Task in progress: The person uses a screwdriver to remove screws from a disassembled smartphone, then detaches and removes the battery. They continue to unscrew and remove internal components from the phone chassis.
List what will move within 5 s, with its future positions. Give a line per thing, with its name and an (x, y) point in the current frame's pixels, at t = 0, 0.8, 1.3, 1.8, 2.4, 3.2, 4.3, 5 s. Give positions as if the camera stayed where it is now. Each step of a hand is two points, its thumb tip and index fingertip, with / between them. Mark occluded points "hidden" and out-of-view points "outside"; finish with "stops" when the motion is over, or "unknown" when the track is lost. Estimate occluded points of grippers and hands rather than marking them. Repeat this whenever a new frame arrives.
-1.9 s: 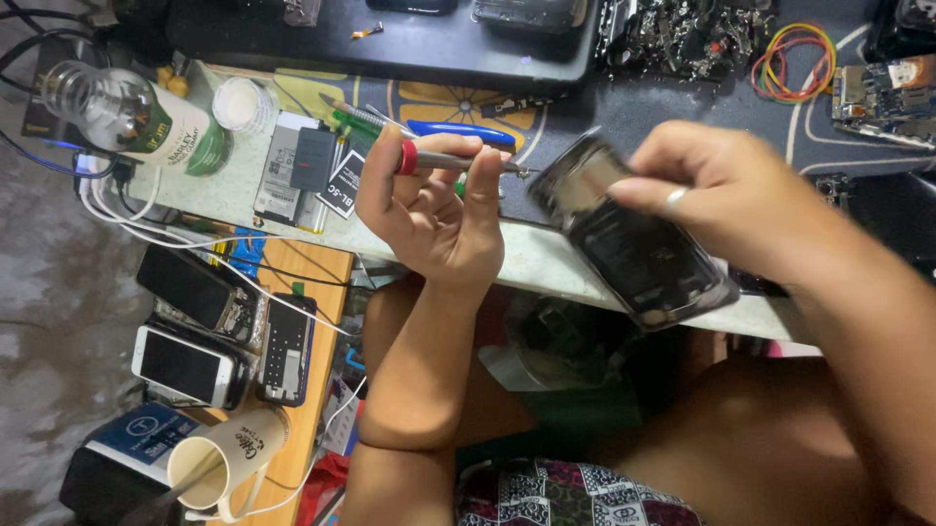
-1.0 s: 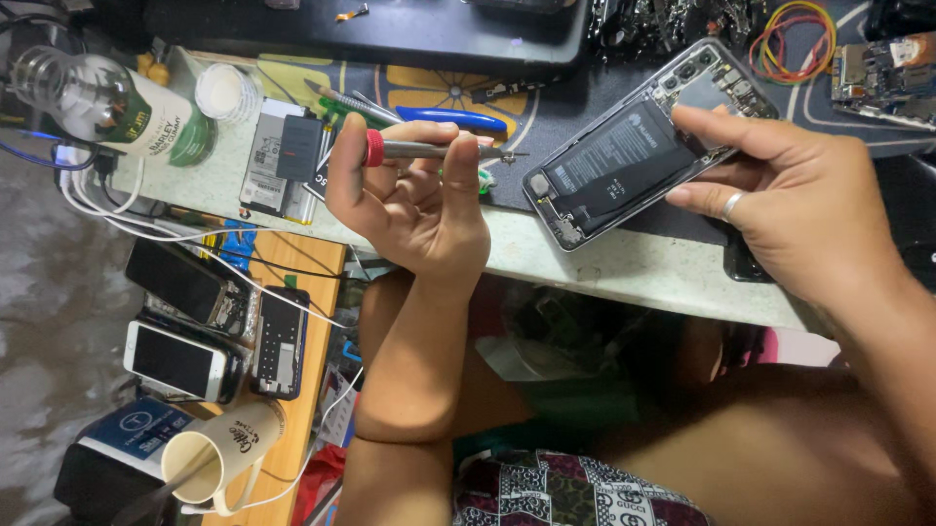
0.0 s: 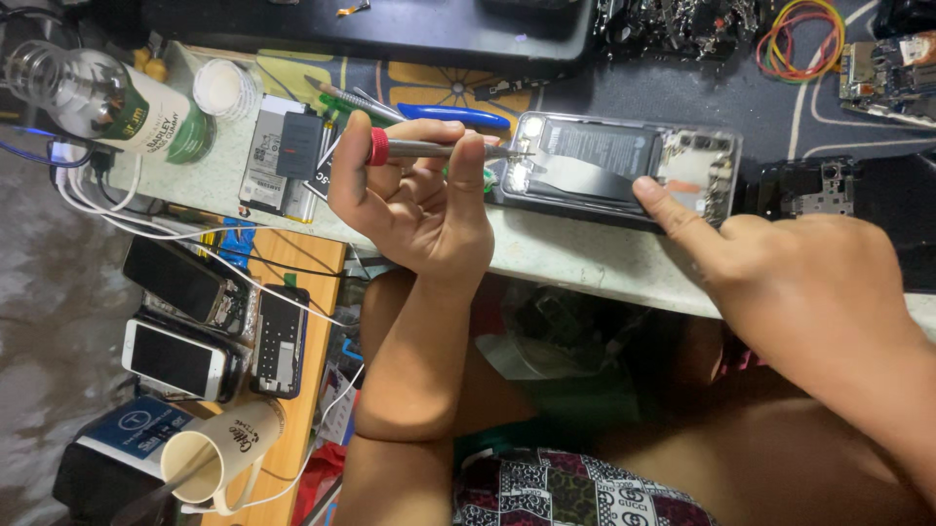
silver screwdriver with red cap: (439, 149) (392, 168) (399, 166) (404, 164) (395, 171) (408, 162) (416, 178) (420, 180)
opened smartphone with exposed battery: (622, 168) (643, 99) (647, 100) (648, 101) (642, 169) (617, 184) (657, 172) (657, 167)
left hand: (472, 147)/(360, 131) (415, 160)/(285, 163) (421, 159)/(294, 162) (424, 157)/(307, 160) (421, 162)/(289, 165) (432, 154)/(310, 158) (436, 168)/(309, 170) (432, 174)/(312, 174)
right hand: (718, 265)/(654, 197) (768, 60)/(737, 59) (780, 72)/(735, 54) (763, 80)/(733, 48) (727, 209)/(724, 178) (668, 243)/(672, 132) (711, 184)/(742, 157) (714, 177)/(756, 158)

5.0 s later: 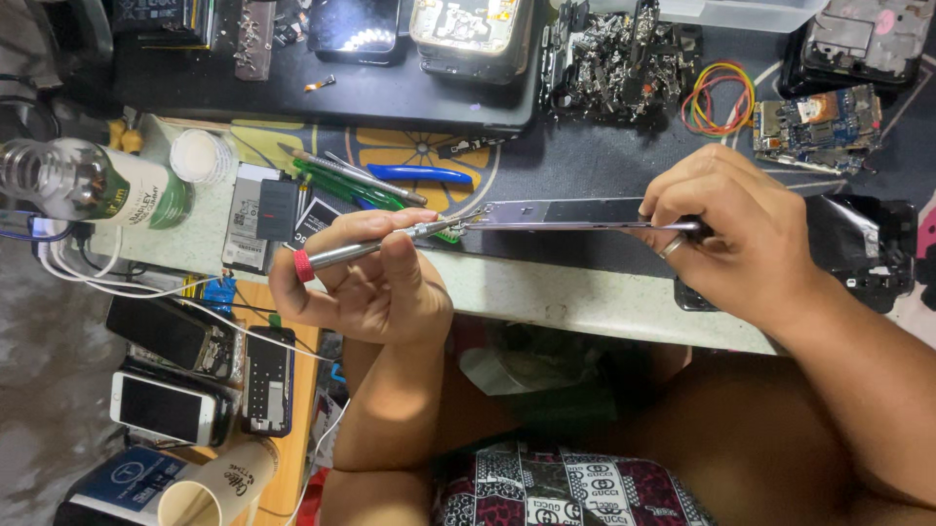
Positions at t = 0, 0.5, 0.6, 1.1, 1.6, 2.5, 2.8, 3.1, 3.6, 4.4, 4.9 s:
opened smartphone with exposed battery: (588, 218) (590, 210) (590, 210) (584, 211) (589, 211) (600, 198) (603, 198) (604, 199) (599, 203) (599, 188) (585, 186)
left hand: (391, 238)/(281, 248) (393, 237)/(280, 249) (395, 236)/(282, 247) (396, 235)/(285, 246) (395, 237)/(281, 249) (399, 244)/(287, 254) (402, 246)/(289, 256) (401, 246)/(291, 256) (400, 246)/(289, 256) (406, 234)/(293, 244) (414, 231)/(298, 239)
right hand: (637, 223)/(664, 210) (633, 217)/(665, 198) (634, 218)/(662, 202) (643, 226)/(634, 215) (636, 221)/(664, 202) (642, 198)/(684, 170) (654, 197)/(673, 190) (659, 196)/(676, 196) (657, 207)/(670, 205) (641, 208)/(668, 170) (651, 191)/(646, 160)

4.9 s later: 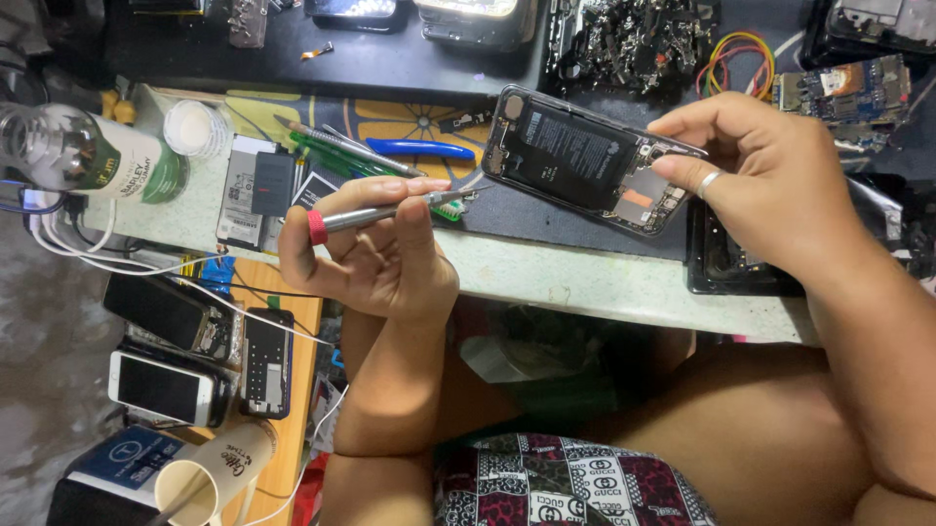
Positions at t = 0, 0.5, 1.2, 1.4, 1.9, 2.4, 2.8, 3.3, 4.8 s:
silver screwdriver with red cap: (389, 212) (389, 203) (395, 191) (395, 188) (444, 93) (452, 91) (455, 100) (460, 99) (465, 98)
opened smartphone with exposed battery: (592, 161) (590, 187) (560, 187) (554, 190) (558, 180) (561, 185) stops
left hand: (412, 204)/(290, 210) (414, 194)/(293, 199) (428, 188)/(317, 178) (437, 183)/(328, 166) (474, 96)/(418, 29) (476, 99)/(428, 40) (475, 110)/(433, 54) (483, 114)/(440, 48) (476, 109)/(446, 43)
right hand: (661, 165)/(658, 132) (659, 174)/(644, 144) (595, 256)/(602, 141) (588, 256)/(590, 149) (585, 241)/(551, 161) (593, 250)/(562, 168) (599, 253)/(572, 127) (597, 253)/(568, 130) (593, 253)/(572, 156)

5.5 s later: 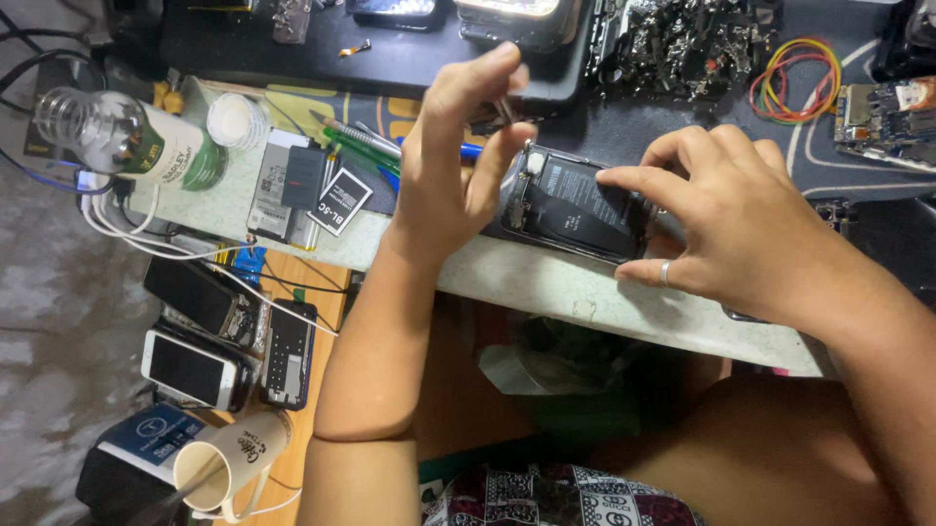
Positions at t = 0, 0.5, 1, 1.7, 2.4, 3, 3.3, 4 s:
silver screwdriver with red cap: (505, 111) (502, 111) (501, 105) (499, 110) (490, 102) (491, 109) (473, 111) (495, 129)
left hand: (527, 122)/(497, 59) (523, 120)/(504, 59) (514, 114)/(496, 63) (519, 118)/(494, 54) (516, 118)/(463, 46) (514, 120)/(466, 50) (499, 123)/(446, 46) (517, 136)/(481, 73)
right hand: (627, 280)/(609, 177) (628, 277)/(610, 175) (629, 277)/(610, 175) (619, 280)/(612, 173) (567, 227)/(567, 177) (564, 221)/(566, 179) (564, 220)/(563, 178) (532, 156)/(545, 151)

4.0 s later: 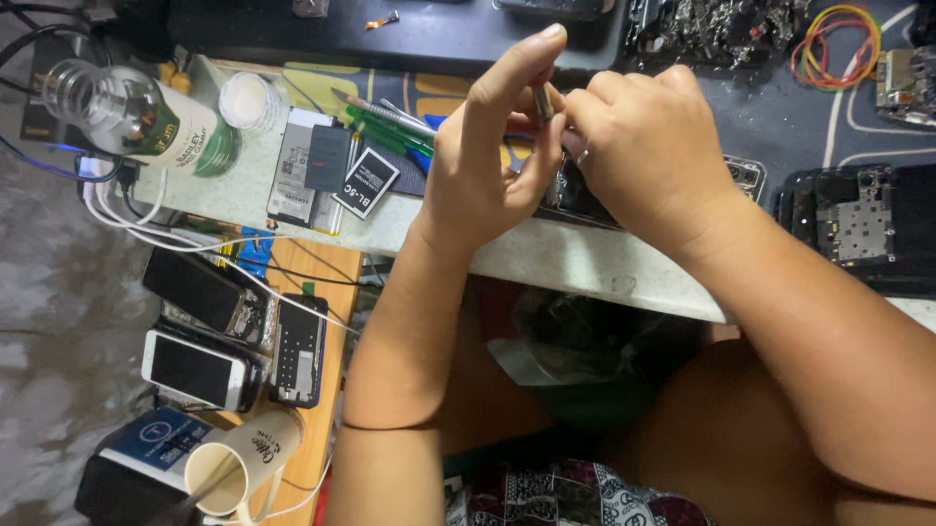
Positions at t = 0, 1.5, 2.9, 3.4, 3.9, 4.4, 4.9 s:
silver screwdriver with red cap: (543, 102) (554, 117) (565, 109) (535, 95) (552, 101) (558, 105) (561, 114)
left hand: (562, 111)/(536, 38) (592, 131)/(569, 55) (576, 119)/(563, 52) (557, 105)/(517, 25) (574, 111)/(538, 29) (576, 115)/(549, 39) (580, 129)/(551, 61)
right hand: (566, 134)/(581, 129) (603, 162)/(601, 127) (623, 205)/(625, 154) stops

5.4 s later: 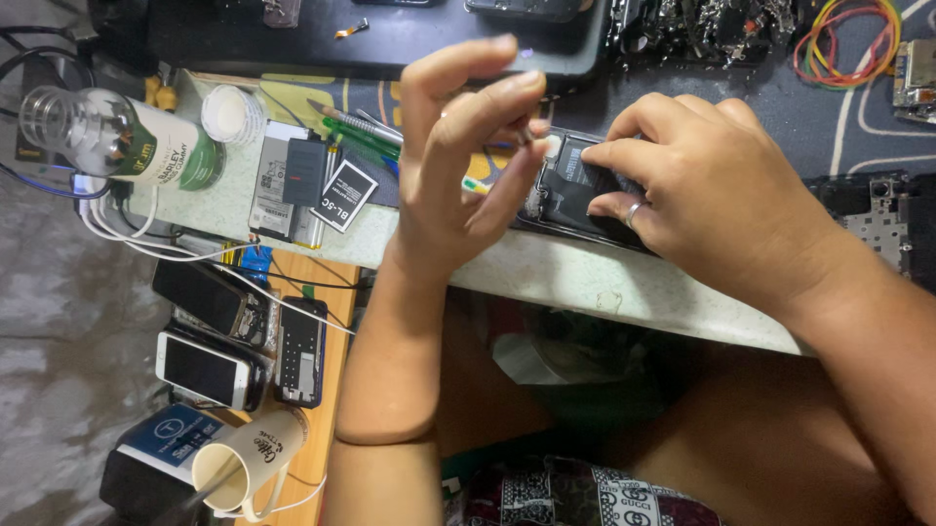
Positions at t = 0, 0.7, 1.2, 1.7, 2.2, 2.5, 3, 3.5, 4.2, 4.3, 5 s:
silver screwdriver with red cap: (524, 133) (522, 128) (520, 130) (520, 131) (522, 134) (522, 133) (496, 122) (484, 123) (499, 113) (501, 113) (516, 123)
left hand: (543, 133)/(520, 82) (534, 134)/(514, 76) (543, 130)/(511, 67) (543, 133)/(509, 71) (546, 136)/(515, 74) (546, 140)/(514, 72) (532, 131)/(462, 60) (529, 146)/(427, 56) (535, 120)/(472, 44) (538, 122)/(481, 46) (551, 135)/(512, 59)
right hand: (595, 215)/(593, 163) (595, 217)/(592, 165) (594, 216)/(591, 164) (772, 93)/(749, 66) (732, 143)/(722, 101) (714, 156)/(709, 118) (661, 168)/(658, 134) (570, 182)/(580, 173) (570, 192)/(571, 169) stops

